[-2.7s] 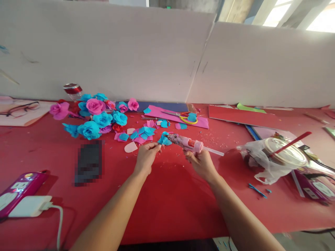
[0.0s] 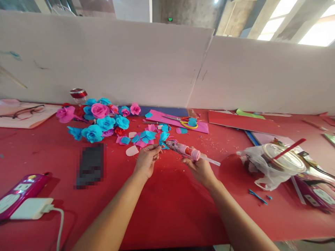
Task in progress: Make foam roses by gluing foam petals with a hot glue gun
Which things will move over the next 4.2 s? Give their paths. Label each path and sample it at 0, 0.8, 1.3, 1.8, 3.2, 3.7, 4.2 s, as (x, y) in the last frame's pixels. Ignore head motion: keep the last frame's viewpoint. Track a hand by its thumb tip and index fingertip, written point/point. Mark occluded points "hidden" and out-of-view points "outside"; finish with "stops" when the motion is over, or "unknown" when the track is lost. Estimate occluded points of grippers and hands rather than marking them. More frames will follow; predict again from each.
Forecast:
blue foam rose on a stem: (163, 137) (161, 137) (156, 143) (120, 124) (115, 125) (132, 127) (138, 132)
pink hot glue gun: (188, 151) (190, 151) (200, 144) (215, 153) stops
left hand: (163, 148)/(162, 148) (161, 147)/(161, 147) (163, 148)/(161, 148) (121, 136)/(123, 135) (118, 136)/(119, 134) (131, 135)/(131, 134) (144, 138)/(143, 139)
right hand: (181, 157)/(184, 159) (183, 156)/(186, 161) (200, 150)/(202, 150) (228, 161)/(222, 158) (189, 159)/(186, 159) (190, 123)/(189, 126) unknown

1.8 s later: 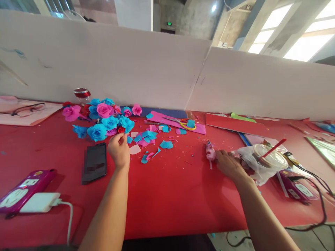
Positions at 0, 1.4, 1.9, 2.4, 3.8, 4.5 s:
blue foam rose on a stem: (125, 123) (121, 125) (137, 127) (143, 131) (159, 134) (158, 134)
blue foam petal: (191, 123) (191, 123) (189, 122) hidden (172, 140) (174, 136)
left hand: (126, 135)/(127, 134) (123, 134)/(123, 133) (136, 134)/(135, 133) (149, 137)/(147, 137) (163, 142)/(160, 141) (161, 142)/(158, 142)
right hand: (223, 160)/(218, 157) (189, 156)/(186, 156) (190, 124)/(189, 127) unknown

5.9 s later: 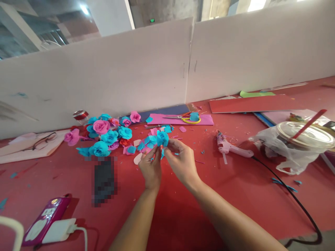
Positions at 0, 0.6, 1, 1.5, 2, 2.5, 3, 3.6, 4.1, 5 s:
blue foam rose on a stem: (162, 139) (162, 138) (163, 139) (164, 139) (164, 143) (164, 146) (166, 147) (155, 145) stops
right hand: (166, 149)/(161, 143) (166, 148)/(163, 148) (164, 148)/(164, 149) (166, 149)/(161, 151) (169, 154)/(163, 159) (159, 152)/(161, 153) (159, 153)/(164, 156) (187, 139)/(177, 146) (160, 150)/(156, 147) (159, 150)/(157, 147)

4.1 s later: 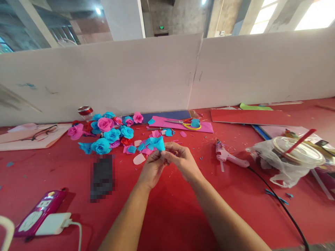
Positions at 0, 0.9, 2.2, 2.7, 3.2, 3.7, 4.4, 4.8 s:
blue foam rose on a stem: (159, 144) (160, 145) (162, 145) (153, 140) (156, 141) (162, 144) (156, 141) (156, 142)
pink hot glue gun: (224, 155) (224, 155) (224, 155) (224, 155) (224, 155) (224, 155) (223, 153) (214, 140)
left hand: (166, 155)/(166, 156) (166, 153)/(165, 150) (164, 152)/(164, 148) (160, 149)/(157, 148) (159, 149)/(157, 148) (163, 152)/(161, 149) (158, 149)/(156, 149) (157, 149)/(155, 150)
right hand: (163, 152)/(159, 148) (162, 152)/(160, 148) (171, 148)/(169, 149) (171, 145)/(166, 148) (168, 148)/(165, 147) (167, 150)/(168, 150) (234, 164)/(228, 157) (206, 150)/(204, 149)

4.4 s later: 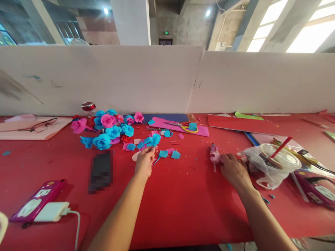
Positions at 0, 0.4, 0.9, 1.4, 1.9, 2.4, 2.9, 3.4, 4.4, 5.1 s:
blue foam rose on a stem: (155, 140) (156, 140) (161, 142) (163, 143) (160, 142) (123, 135) (143, 136) (163, 142) (163, 142) (167, 144)
pink hot glue gun: (216, 155) (209, 142) (183, 152) (186, 155) (189, 157) (205, 157) (218, 157) stops
blue foam petal: (163, 153) (163, 153) (163, 153) (163, 153) (163, 153) (163, 153) (165, 150) (166, 152) (178, 145) (177, 148)
left hand: (158, 147)/(155, 147) (157, 147)/(154, 148) (160, 148)/(159, 149) (161, 150)/(160, 150) (158, 149)/(156, 148) (128, 143)/(125, 143) (144, 144)/(142, 144) (161, 151)/(158, 150) (167, 150)/(166, 149) (170, 152)/(168, 152)
right hand: (226, 166)/(221, 160) (201, 150)/(199, 150) (178, 157)/(179, 158) unknown

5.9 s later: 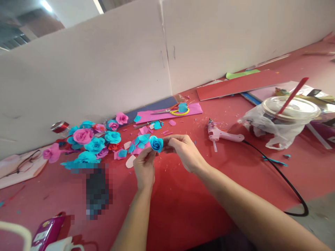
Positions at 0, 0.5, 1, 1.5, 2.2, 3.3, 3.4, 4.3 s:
blue foam rose on a stem: (156, 144) (154, 143) (153, 143) (147, 141) (152, 139) (157, 139) (157, 139) (165, 151)
left hand: (155, 149)/(155, 147) (154, 150)/(155, 149) (154, 151)/(157, 150) (150, 148)/(150, 148) (157, 150)/(156, 147) (160, 149)/(159, 147) (159, 150)/(160, 148) (161, 157)/(163, 156)
right hand: (169, 143)/(157, 146) (158, 148)/(155, 144) (153, 151)/(152, 146) (160, 150)/(158, 140) (161, 144)/(157, 141) (163, 144)/(156, 145) (163, 144)/(156, 144) (226, 140)/(221, 134)

